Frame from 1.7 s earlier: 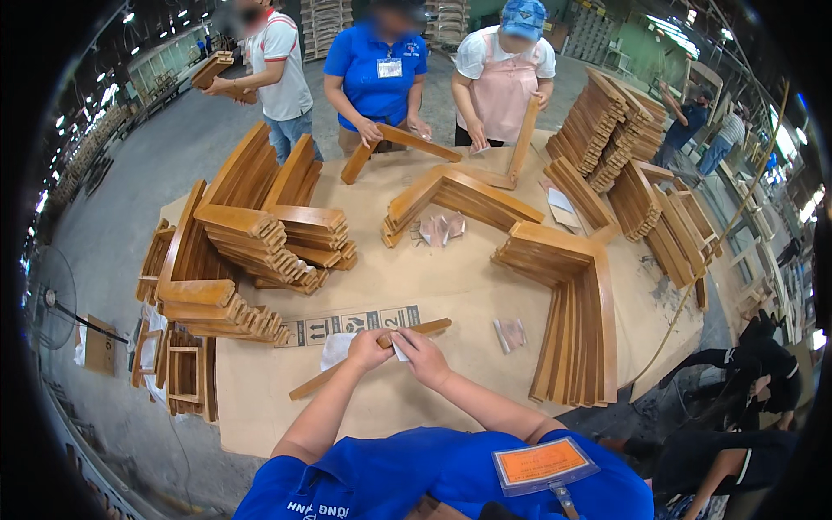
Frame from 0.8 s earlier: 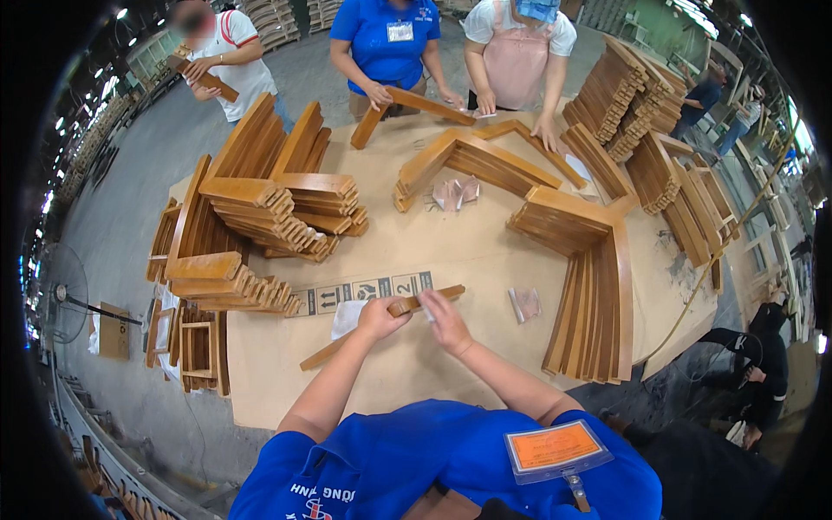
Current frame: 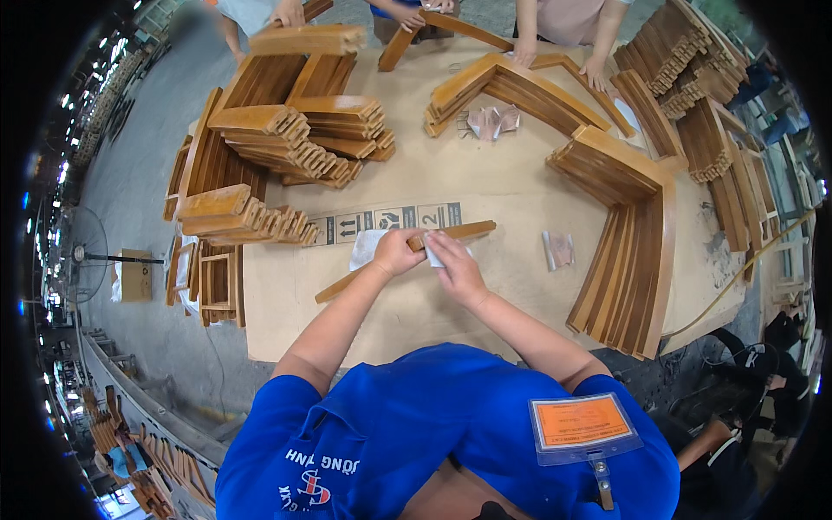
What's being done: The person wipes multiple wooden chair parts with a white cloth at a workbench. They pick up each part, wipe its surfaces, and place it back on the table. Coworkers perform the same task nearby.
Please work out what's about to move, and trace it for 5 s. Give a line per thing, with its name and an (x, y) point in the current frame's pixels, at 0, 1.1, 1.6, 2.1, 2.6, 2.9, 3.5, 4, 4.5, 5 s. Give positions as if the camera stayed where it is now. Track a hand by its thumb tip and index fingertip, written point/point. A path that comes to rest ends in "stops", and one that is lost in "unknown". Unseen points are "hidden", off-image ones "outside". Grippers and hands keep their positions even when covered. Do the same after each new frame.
L-shaped wooden chair part: (417, 242) (415, 246) (415, 247) (411, 250) (411, 248) (412, 248) (412, 248) (412, 247) (444, 241) (433, 224)
small white cloth: (433, 251) (436, 254) (487, 234) (457, 245) (477, 236) (485, 233) (448, 251) (431, 256) (516, 243) (543, 244)
left hand: (430, 250)/(424, 232) (423, 254)/(421, 237) (423, 256)/(420, 239) (421, 257)/(419, 239) (421, 256)/(419, 239) (422, 256)/(419, 238) (422, 255)/(419, 237) (424, 255)/(421, 239) (453, 242)/(451, 227) (413, 201)/(424, 198)
right hand: (451, 265)/(441, 239) (458, 256)/(450, 235) (477, 254)/(478, 230) (465, 251)/(467, 229) (473, 251)/(473, 229) (477, 249)/(478, 226) (468, 260)/(461, 236) (449, 267)/(437, 244) (513, 246)/(514, 233) (532, 249)/(538, 236)

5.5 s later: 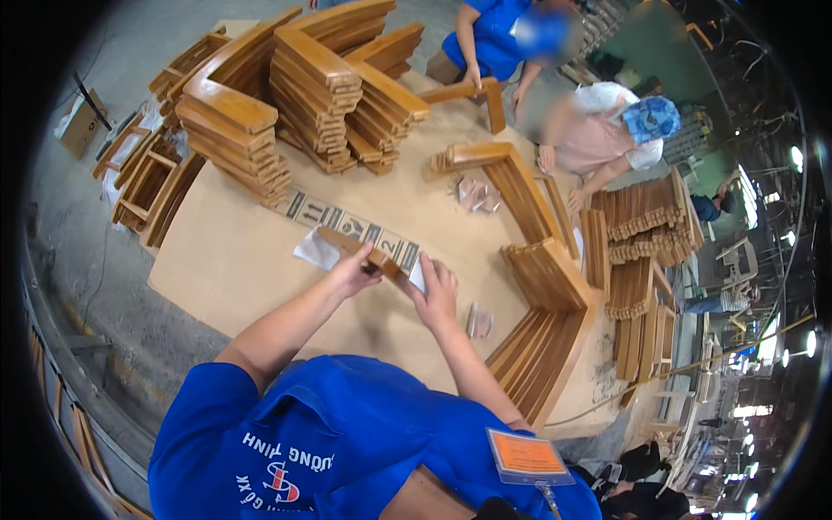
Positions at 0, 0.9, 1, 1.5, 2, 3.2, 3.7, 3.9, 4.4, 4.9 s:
L-shaped wooden chair part: (380, 261) (376, 253) (368, 250) (384, 255) (381, 256) (395, 259) (390, 261) (405, 267) (397, 267) (397, 267)
small white cloth: (419, 274) (391, 269) (382, 262) (398, 273) (395, 278) (381, 274) (405, 279) (386, 278) (413, 287) (447, 293)
left hand: (371, 244)/(375, 246) (380, 240)/(360, 239) (381, 239)/(361, 239) (382, 238)/(389, 251) (381, 241)/(365, 241) (385, 266)/(394, 248) (389, 274)/(394, 257) stops
right hand: (416, 289)/(426, 259) (391, 285)/(388, 251) (391, 283)/(386, 249) (401, 290)/(396, 256) (397, 292)/(388, 258) (398, 283)/(389, 262) (393, 288)/(401, 263) (393, 291)/(400, 265) (406, 294)/(414, 270) (436, 296)/(443, 279)

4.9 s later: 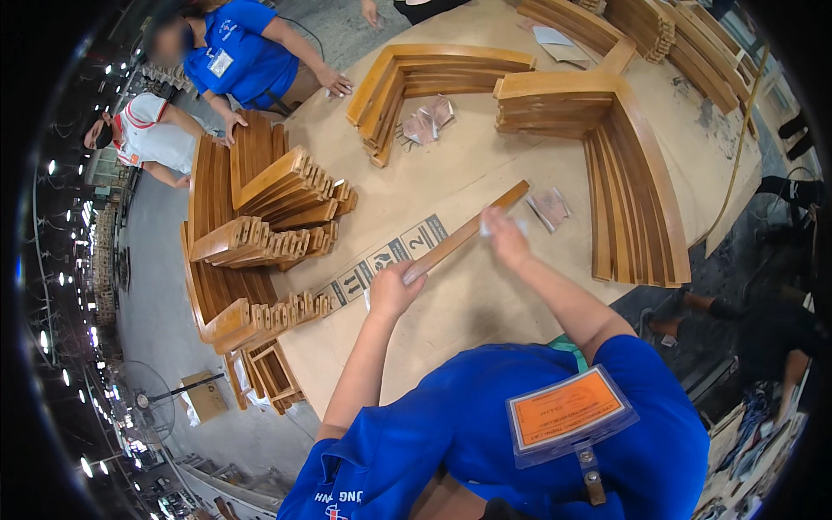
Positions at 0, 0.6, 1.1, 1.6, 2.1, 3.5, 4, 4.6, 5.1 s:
L-shaped wooden chair part: (419, 268) (414, 272) (412, 273) (412, 272) (413, 270) (366, 253) (369, 241) (361, 246) (359, 249)
small white cloth: (491, 224) (512, 205) (512, 206) (526, 195) (502, 214) (396, 248) (431, 233) (498, 216) (507, 210)
left hand: (422, 279)/(415, 266) (418, 280)/(411, 267) (417, 279)/(410, 267) (416, 278)/(409, 266) (415, 278)/(410, 265) (364, 272)/(387, 276) (363, 268)/(385, 273) (352, 272)/(379, 280) (351, 274)/(377, 284)
right hand: (486, 236)/(476, 217) (516, 214)/(507, 194) (519, 211)/(512, 191) (526, 204)/(524, 183) (497, 227)/(489, 202) (413, 255)/(388, 239) (436, 249)/(420, 226) (486, 225)/(484, 204) (489, 213)/(489, 196)

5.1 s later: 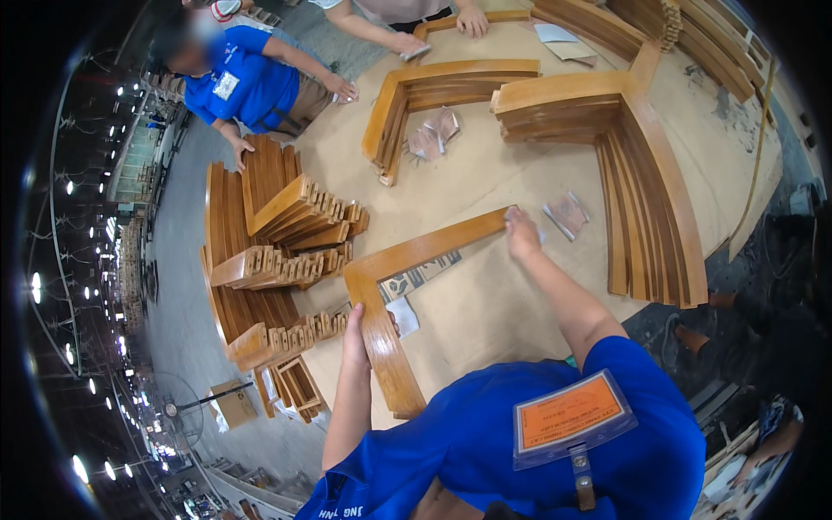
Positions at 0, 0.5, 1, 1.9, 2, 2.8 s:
L-shaped wooden chair part: (365, 277) (365, 274) (365, 273) (379, 263) stops
small white cloth: (519, 224) (507, 226) (518, 216) (431, 248) (415, 252) (491, 224)
right hand: (500, 228)/(500, 211) (503, 224)/(503, 209) (503, 223)/(504, 207) (412, 264)/(404, 235) (406, 270)/(395, 242) (487, 233)/(488, 214)

